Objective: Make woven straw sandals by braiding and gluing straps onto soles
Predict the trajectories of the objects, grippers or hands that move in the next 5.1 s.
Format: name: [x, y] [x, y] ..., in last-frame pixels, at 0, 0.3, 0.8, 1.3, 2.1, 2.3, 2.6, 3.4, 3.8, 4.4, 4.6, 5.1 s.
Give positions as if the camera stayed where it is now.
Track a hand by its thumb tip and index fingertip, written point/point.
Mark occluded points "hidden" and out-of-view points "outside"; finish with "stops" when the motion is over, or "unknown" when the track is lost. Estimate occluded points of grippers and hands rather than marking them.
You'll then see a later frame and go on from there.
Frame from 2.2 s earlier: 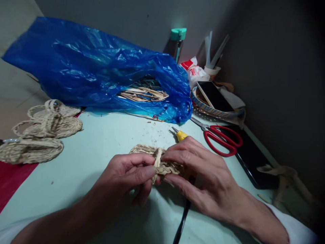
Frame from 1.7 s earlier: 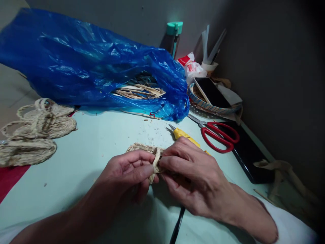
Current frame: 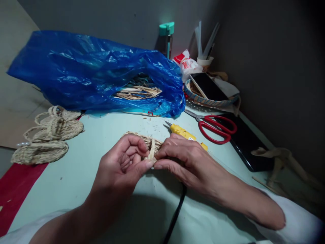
woven straw sandal with braided strap: [151, 147] [150, 145] [152, 140] [152, 141] [153, 140] [155, 141] [156, 142] [152, 142] [153, 142] [156, 141] [157, 145] [154, 147]
left hand: [156, 159]/[143, 155] [159, 160]/[146, 153] [154, 150]/[149, 151] [149, 155]/[152, 156] [152, 154]/[155, 147] [154, 154]/[154, 140] [153, 154]/[153, 143] [151, 155]/[157, 154] [152, 156]/[166, 156] [159, 152]/[158, 156] [156, 149]/[153, 156] [154, 147]/[151, 158]
right hand: [153, 164]/[156, 168] [156, 162]/[160, 170] [158, 154]/[162, 160] [156, 160]/[158, 166] [160, 154]/[162, 162] [161, 153]/[162, 161] [161, 154]/[162, 164] [161, 152]/[160, 159] [164, 152]/[162, 159] [161, 156]/[162, 163] [168, 147]/[167, 156] [161, 152]/[158, 154]

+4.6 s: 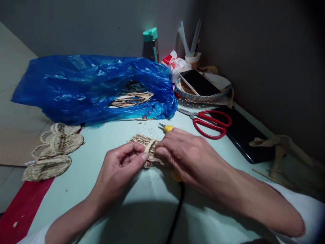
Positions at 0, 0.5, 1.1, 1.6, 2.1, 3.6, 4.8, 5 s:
woven straw sandal with braided strap: [149, 148] [147, 151] [148, 159] [141, 156] [143, 153] [139, 176] [145, 175] [143, 171]
left hand: [149, 153]/[148, 159] [147, 151]/[145, 163] [148, 157]/[143, 170] [141, 152]/[138, 168] [133, 142]/[132, 160] [117, 134]/[120, 131] [144, 162]/[157, 161] [151, 166]/[157, 168]
right hand: [158, 150]/[161, 159] [153, 156]/[153, 158] [152, 162]/[156, 175] [149, 159]/[145, 150] [175, 134]/[186, 155] [170, 145]/[165, 145] unknown

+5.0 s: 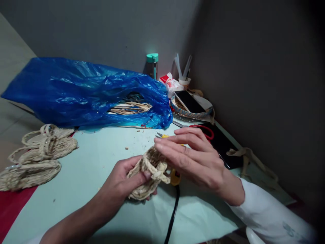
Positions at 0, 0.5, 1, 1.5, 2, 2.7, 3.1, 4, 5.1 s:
woven straw sandal with braided strap: [149, 173] [140, 151] [145, 151] [145, 151] [156, 146] [150, 151] [145, 152] [149, 172] [146, 175]
left hand: [156, 169]/[157, 173] [140, 155]/[142, 149] [148, 158]/[147, 152] [145, 158]/[143, 152] [138, 152]/[131, 146] [142, 153]/[140, 145] [140, 151]/[138, 144] [146, 158]/[147, 159] [149, 160]/[148, 163]
right hand: [169, 159]/[157, 147] [165, 149]/[158, 147] [155, 165]/[148, 165] [153, 163]/[166, 163] [158, 147]/[159, 141] [158, 160]/[147, 147] [164, 148]/[157, 143] [159, 160]/[151, 157] [155, 164]/[153, 166]

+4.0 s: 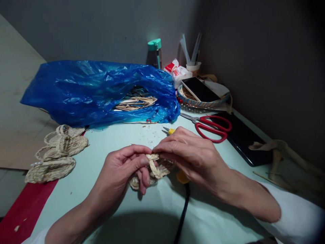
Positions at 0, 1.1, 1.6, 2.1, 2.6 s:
woven straw sandal with braided strap: [153, 169] [151, 173] [153, 174] [151, 154] [143, 152]
left hand: [151, 155]/[152, 156] [154, 157]/[153, 160] [155, 161]/[153, 163] [153, 162]/[149, 154] [151, 166]/[152, 150]
right hand: [164, 157]/[155, 154] [160, 162]/[159, 163] [159, 179]/[162, 180] [159, 161]/[154, 148] [161, 162]/[158, 165]

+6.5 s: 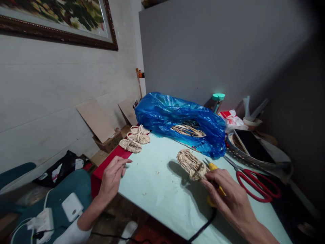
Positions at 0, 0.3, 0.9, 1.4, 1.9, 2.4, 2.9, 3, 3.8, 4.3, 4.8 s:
woven straw sandal with braided strap: [192, 165] [193, 166] [199, 164] [210, 159] [203, 159] [201, 167] [201, 162] [194, 162] [200, 162] [203, 161] [203, 161]
left hand: [123, 163]/[131, 163] [118, 161]/[122, 156] [118, 168]/[125, 165] [178, 177]/[187, 161] unknown
right hand: [206, 181]/[205, 183] [206, 181]/[205, 183] [210, 177]/[211, 181] [219, 168]/[221, 175] [212, 169]/[213, 176] [207, 177]/[208, 183] [218, 166]/[215, 156] [220, 160]/[218, 156] [201, 169]/[198, 162] [201, 168]/[197, 161] [201, 167]/[195, 161]

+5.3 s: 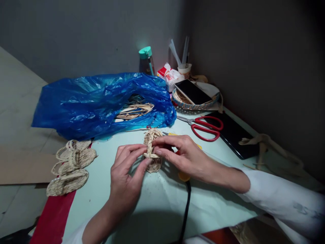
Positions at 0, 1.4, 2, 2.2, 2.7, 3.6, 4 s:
woven straw sandal with braided strap: [153, 150] [127, 145] [141, 160] [142, 161] [139, 158] stops
left hand: [147, 157]/[150, 151] [122, 151]/[122, 154] [135, 151]/[137, 146] [137, 151]/[137, 146] [152, 179]/[146, 209] [155, 178]/[147, 201] [155, 174]/[153, 198]
right hand: [157, 149]/[149, 148] [200, 127]/[199, 122] [156, 147]/[151, 144] [156, 149]/[151, 146] [155, 190]/[142, 185] [160, 184]/[163, 192] [155, 187]/[168, 192]

